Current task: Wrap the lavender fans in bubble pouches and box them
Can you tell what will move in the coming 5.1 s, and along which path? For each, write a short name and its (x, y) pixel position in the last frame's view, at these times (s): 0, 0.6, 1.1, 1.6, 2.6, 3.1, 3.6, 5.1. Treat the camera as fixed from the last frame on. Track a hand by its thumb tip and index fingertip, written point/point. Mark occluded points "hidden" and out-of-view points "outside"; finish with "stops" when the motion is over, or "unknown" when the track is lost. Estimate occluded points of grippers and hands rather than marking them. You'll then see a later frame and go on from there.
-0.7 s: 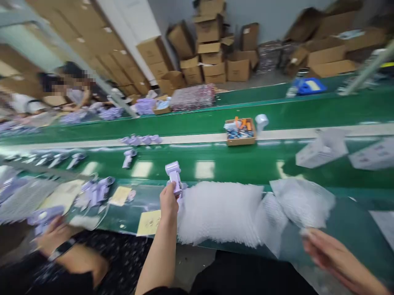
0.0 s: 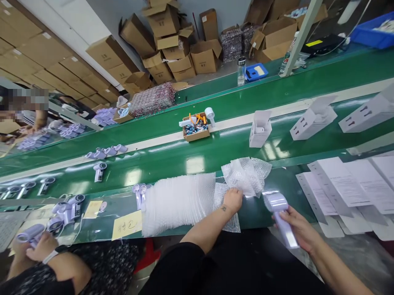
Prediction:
lavender handheld fan: (281, 217) (256, 229) (242, 248) (243, 245) (304, 247) (282, 232) (268, 206) hidden
bubble pouch: (243, 179) (236, 190) (228, 197) (247, 199) (281, 221) (262, 211) (257, 184) hidden
white product box: (313, 195) (313, 195) (313, 195) (313, 195) (313, 195) (322, 197) (269, 208) (273, 133)
left hand: (242, 195)/(241, 196) (238, 199)/(240, 201) (234, 219)/(238, 218) (227, 206)/(230, 205) (277, 271)/(283, 213) (249, 190)/(246, 190) (248, 179)/(243, 176) (212, 194)/(215, 195)
right hand: (279, 213)/(277, 204) (255, 219)/(250, 208) (239, 226)/(240, 211) (246, 223)/(251, 218) (302, 247)/(293, 255) (342, 209)/(346, 214) (272, 219)/(279, 211) (277, 147)/(291, 124)

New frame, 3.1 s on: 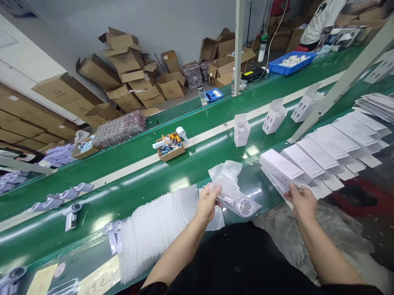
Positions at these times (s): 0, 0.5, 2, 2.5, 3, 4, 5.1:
lavender handheld fan: (237, 203) (230, 185) hidden hidden hidden hidden hidden
bubble pouch: (236, 202) (228, 183) hidden hidden hidden hidden hidden
white product box: (279, 179) (247, 200) (236, 138) (238, 134) (239, 131) stops
lavender handheld fan: (111, 235) (111, 235) hidden (106, 243) (93, 244) (247, 202) (251, 223)
bubble pouch: hidden hidden (224, 181) (224, 181) (224, 181) (229, 181) (231, 196)
left hand: (219, 186)/(218, 188) (217, 176)/(214, 176) (189, 198)/(192, 199) (105, 249)/(102, 251) (93, 248)/(94, 249) (233, 195)/(236, 196) (239, 216)/(240, 217)
right hand: (288, 182)/(293, 185) (246, 208)/(250, 198) (236, 147)/(241, 129) unknown

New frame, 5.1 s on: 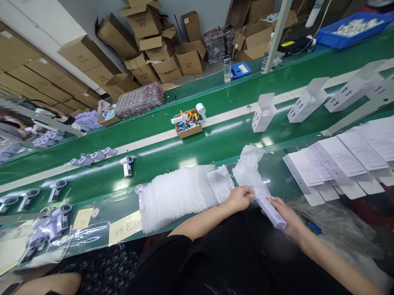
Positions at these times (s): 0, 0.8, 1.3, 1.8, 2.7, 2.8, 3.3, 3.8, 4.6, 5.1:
lavender handheld fan: (269, 208) (267, 194) (253, 176) (269, 178) hidden hidden hidden hidden hidden hidden
bubble pouch: (251, 180) (267, 194) (248, 173) (266, 179) hidden hidden hidden hidden hidden hidden
white product box: (303, 172) (302, 169) (288, 179) (272, 180) (259, 116) (254, 114) hidden hidden hidden hidden
lavender handheld fan: (140, 196) (140, 196) (140, 196) (140, 196) (140, 196) (140, 196) (140, 196) (134, 196) (271, 182) (273, 189)
bubble pouch: (251, 156) (251, 156) (251, 156) (251, 156) (251, 156) (251, 156) (251, 156) (251, 156) (249, 162) (256, 165)
bubble pouch: (220, 182) (220, 182) (220, 182) (220, 182) (223, 181) (224, 184) (220, 190) (221, 187) (223, 183) (223, 183)
left hand: (256, 200)/(257, 201) (259, 181)/(255, 187) (234, 162)/(232, 163) (262, 188)/(259, 180) (250, 191)/(248, 191) (240, 196)/(239, 196) (146, 209)/(149, 205) (139, 202)/(139, 203) (244, 178)/(246, 178) (256, 173)/(258, 173)
right hand: (264, 198)/(269, 201) (299, 181)/(308, 186) (280, 199)/(287, 191) (264, 189)/(274, 174) (259, 122)/(267, 107) (253, 116)/(260, 106) unknown

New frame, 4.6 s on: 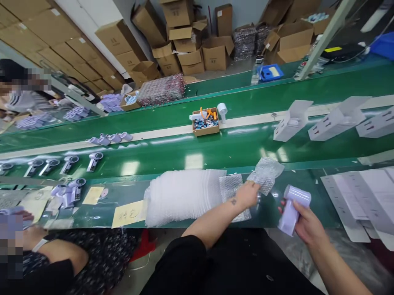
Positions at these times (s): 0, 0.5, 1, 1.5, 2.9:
lavender handheld fan: (292, 208) (295, 218) (279, 226) (273, 245) (245, 180)
bubble pouch: (265, 175) (273, 181) (267, 193) (251, 200) (239, 173)
white product box: (344, 201) (344, 201) (344, 201) (344, 201) (279, 195)
left hand: (258, 194)/(260, 194) (274, 192)/(276, 192) (262, 196)/(264, 199) (261, 229)/(263, 228) (228, 172)/(228, 168)
right hand: (291, 199)/(288, 195) (296, 215)/(288, 203) (272, 217)/(273, 204) (271, 225)/(275, 232) (280, 222)/(279, 215)

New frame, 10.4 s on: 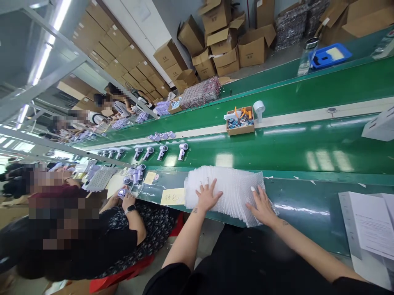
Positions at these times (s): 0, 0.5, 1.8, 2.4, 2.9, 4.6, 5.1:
lavender handheld fan: (183, 151) (183, 151) (183, 151) (191, 151) (175, 158) hidden hidden
lavender handheld fan: (148, 152) (148, 152) (148, 152) (148, 152) (148, 152) (148, 164) (144, 170)
left hand: (219, 191)/(213, 179) (256, 218)/(253, 201) (203, 231)/(207, 233) unknown
right hand: (248, 203)/(253, 189) (304, 205)/(317, 196) (219, 195)/(222, 190) (186, 155)/(198, 152) (174, 162)/(180, 163) unknown

